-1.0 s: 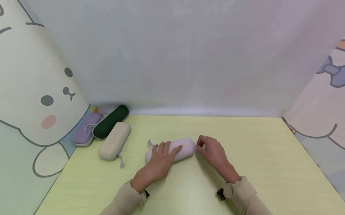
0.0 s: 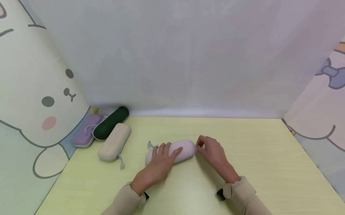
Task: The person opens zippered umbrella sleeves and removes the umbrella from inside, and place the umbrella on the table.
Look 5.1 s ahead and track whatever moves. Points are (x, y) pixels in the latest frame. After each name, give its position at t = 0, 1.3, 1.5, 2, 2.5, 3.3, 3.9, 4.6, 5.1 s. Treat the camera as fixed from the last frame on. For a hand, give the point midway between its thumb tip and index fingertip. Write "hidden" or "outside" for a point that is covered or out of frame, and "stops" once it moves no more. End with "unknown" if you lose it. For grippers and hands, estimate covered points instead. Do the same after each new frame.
left hand: (173, 157) (175, 159) (175, 159) (172, 161) (172, 158) (175, 159) (167, 154) (172, 145) unknown
right hand: (198, 149) (196, 146) (196, 146) (199, 151) (202, 158) (198, 172) (192, 180) stops

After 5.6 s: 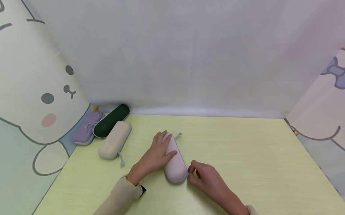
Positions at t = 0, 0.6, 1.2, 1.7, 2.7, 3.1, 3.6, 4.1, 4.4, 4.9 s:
right hand: (191, 177) (188, 165) (187, 162) (188, 161) (186, 157) (185, 154) (184, 152) (183, 150) (183, 150) (175, 162)

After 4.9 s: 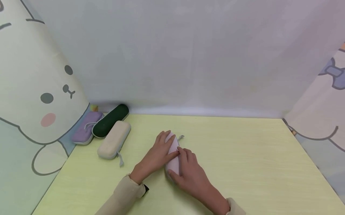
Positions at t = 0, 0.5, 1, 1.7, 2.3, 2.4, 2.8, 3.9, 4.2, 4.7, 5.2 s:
pale lilac zippered case: (172, 157) (173, 157) (173, 156) (176, 156) (178, 155) (178, 155) (177, 157) (178, 163) (177, 165) (178, 167) (177, 168)
light blue folded umbrella: hidden hidden (167, 160) (170, 157) (168, 156) (169, 156) (168, 158) (170, 143) (170, 133) (171, 124) (169, 119)
left hand: (177, 145) (170, 138) (167, 133) (170, 143) (176, 153) (176, 153) (175, 153) (176, 138) (176, 130) (175, 126) (171, 122)
right hand: (174, 161) (175, 163) (179, 157) (185, 156) (187, 157) (187, 158) (186, 160) (188, 166) (188, 169) (187, 172) (186, 172)

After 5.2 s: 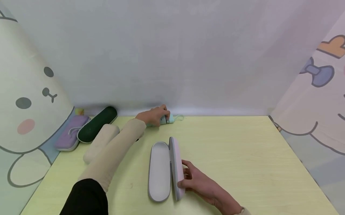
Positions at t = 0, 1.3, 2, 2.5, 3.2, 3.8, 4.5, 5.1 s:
pale lilac zippered case: (168, 170) (167, 170) (173, 157) (187, 134) (202, 126) (205, 130) stops
cream zippered case: (101, 144) (101, 144) (103, 143) (103, 143) (103, 144) (104, 143) (128, 149) (153, 166)
left hand: (161, 123) (122, 123) (108, 134) (108, 134) (109, 134) (109, 133) (135, 143) (161, 165)
right hand: (177, 174) (177, 174) (184, 160) (198, 139) (216, 126) (219, 128) (208, 142) (191, 157)

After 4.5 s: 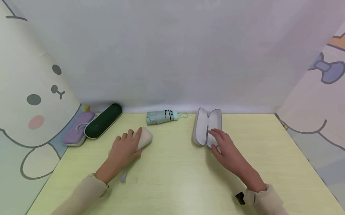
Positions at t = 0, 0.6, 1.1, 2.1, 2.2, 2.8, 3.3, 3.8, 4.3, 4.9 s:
cream zippered case: (133, 146) (156, 162) (170, 165) (175, 161) (175, 161) (175, 164) stops
left hand: (139, 140) (165, 162) (178, 167) (164, 164) (159, 164) (154, 177) (154, 177) (156, 179) (154, 179) (152, 177)
right hand: (212, 140) (194, 154) (185, 166) (191, 161) (190, 161) (181, 166) stops

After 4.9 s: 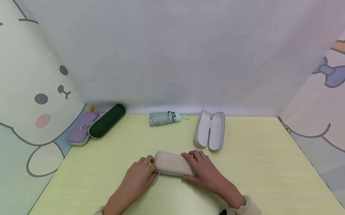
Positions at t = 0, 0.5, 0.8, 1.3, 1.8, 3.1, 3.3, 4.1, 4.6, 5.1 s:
cream zippered case: (177, 165) (176, 166) (176, 167) (176, 167) (176, 168) (177, 172) stops
left hand: (154, 177) (152, 178) (150, 178) (149, 177) (149, 177) (151, 172) (152, 170) (153, 168) (154, 165) (157, 164)

